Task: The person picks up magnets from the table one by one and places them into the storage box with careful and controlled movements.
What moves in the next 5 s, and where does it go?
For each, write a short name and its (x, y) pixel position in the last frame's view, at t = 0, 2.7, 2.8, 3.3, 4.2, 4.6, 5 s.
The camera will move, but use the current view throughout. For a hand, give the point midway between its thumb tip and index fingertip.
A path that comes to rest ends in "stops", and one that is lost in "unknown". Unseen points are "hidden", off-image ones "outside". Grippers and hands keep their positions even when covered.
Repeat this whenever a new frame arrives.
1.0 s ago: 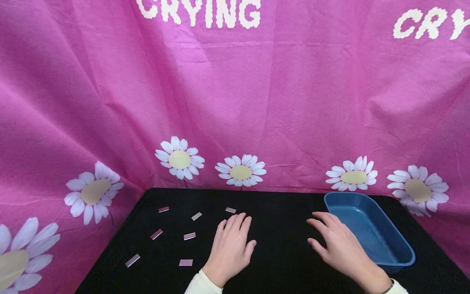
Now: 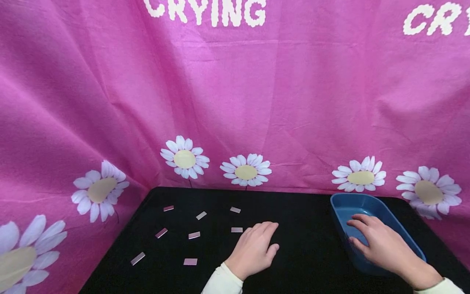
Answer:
blue plastic storage box: (376, 229) hidden hidden hidden (352, 231) (335, 230) (321, 230)
left hand: (280, 230) (341, 250) (341, 250) (337, 247) (305, 227) (292, 226) (277, 226)

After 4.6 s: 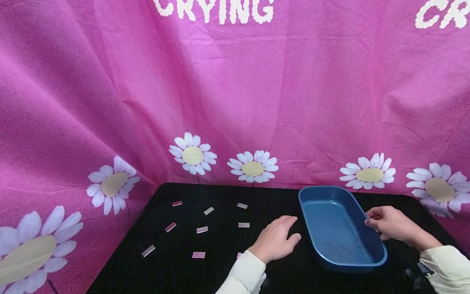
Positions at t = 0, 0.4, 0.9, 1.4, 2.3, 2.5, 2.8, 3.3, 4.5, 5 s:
blue plastic storage box: (342, 227) (328, 227) (311, 232) (299, 237) (288, 240) stops
left hand: (299, 222) (283, 222) (271, 225) (258, 230) (256, 232) (255, 232) (252, 230) (251, 228) (240, 205) (237, 206)
right hand: (362, 218) (349, 220) (334, 224) (322, 228) (314, 228) stops

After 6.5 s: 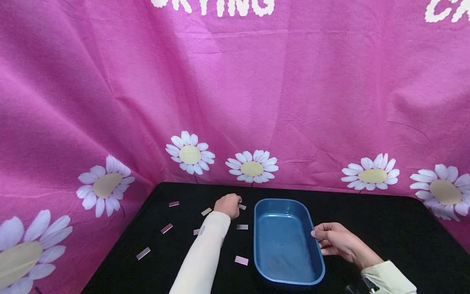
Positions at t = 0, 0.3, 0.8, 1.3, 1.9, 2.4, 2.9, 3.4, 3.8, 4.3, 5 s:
small rectangular silver magnet: (242, 207) (243, 207) (243, 209) (241, 208) (233, 206) (232, 207) (231, 201) (236, 202) (240, 201) (256, 200) (264, 201)
left hand: (242, 203) (242, 205) (241, 208) (239, 208) (232, 206) (231, 207) (231, 202) (236, 201) (241, 200) (255, 197) (263, 198)

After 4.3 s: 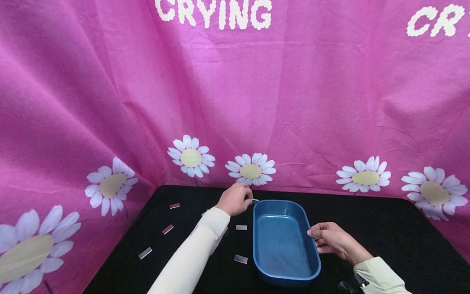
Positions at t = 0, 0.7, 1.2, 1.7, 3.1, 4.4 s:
small rectangular silver magnet: (255, 200) (262, 201) (269, 203) (280, 203) (288, 210) (289, 218)
left hand: (254, 198) (262, 199) (268, 200) (277, 201) (285, 208) (283, 214)

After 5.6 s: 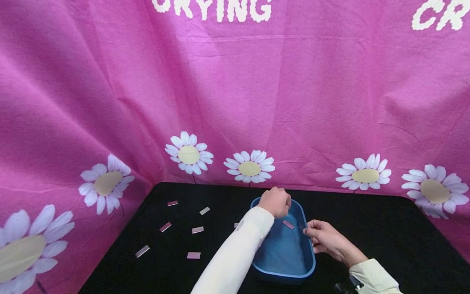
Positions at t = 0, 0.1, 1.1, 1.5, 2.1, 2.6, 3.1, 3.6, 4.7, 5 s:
left hand: (288, 205) (287, 204) (244, 190) (230, 191) (230, 199) (233, 205) (239, 215) (239, 220) stops

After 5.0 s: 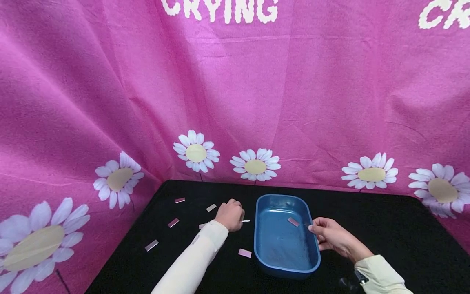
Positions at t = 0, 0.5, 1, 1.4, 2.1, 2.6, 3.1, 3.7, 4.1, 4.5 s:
small rectangular silver magnet: (245, 221) (244, 213) (245, 205) (247, 203) (255, 198) (265, 196) (271, 198) (278, 202) (280, 203) (284, 204)
left hand: (243, 219) (243, 213) (244, 206) (245, 203) (253, 198) (262, 195) (269, 196) (274, 199) (276, 201) (279, 203)

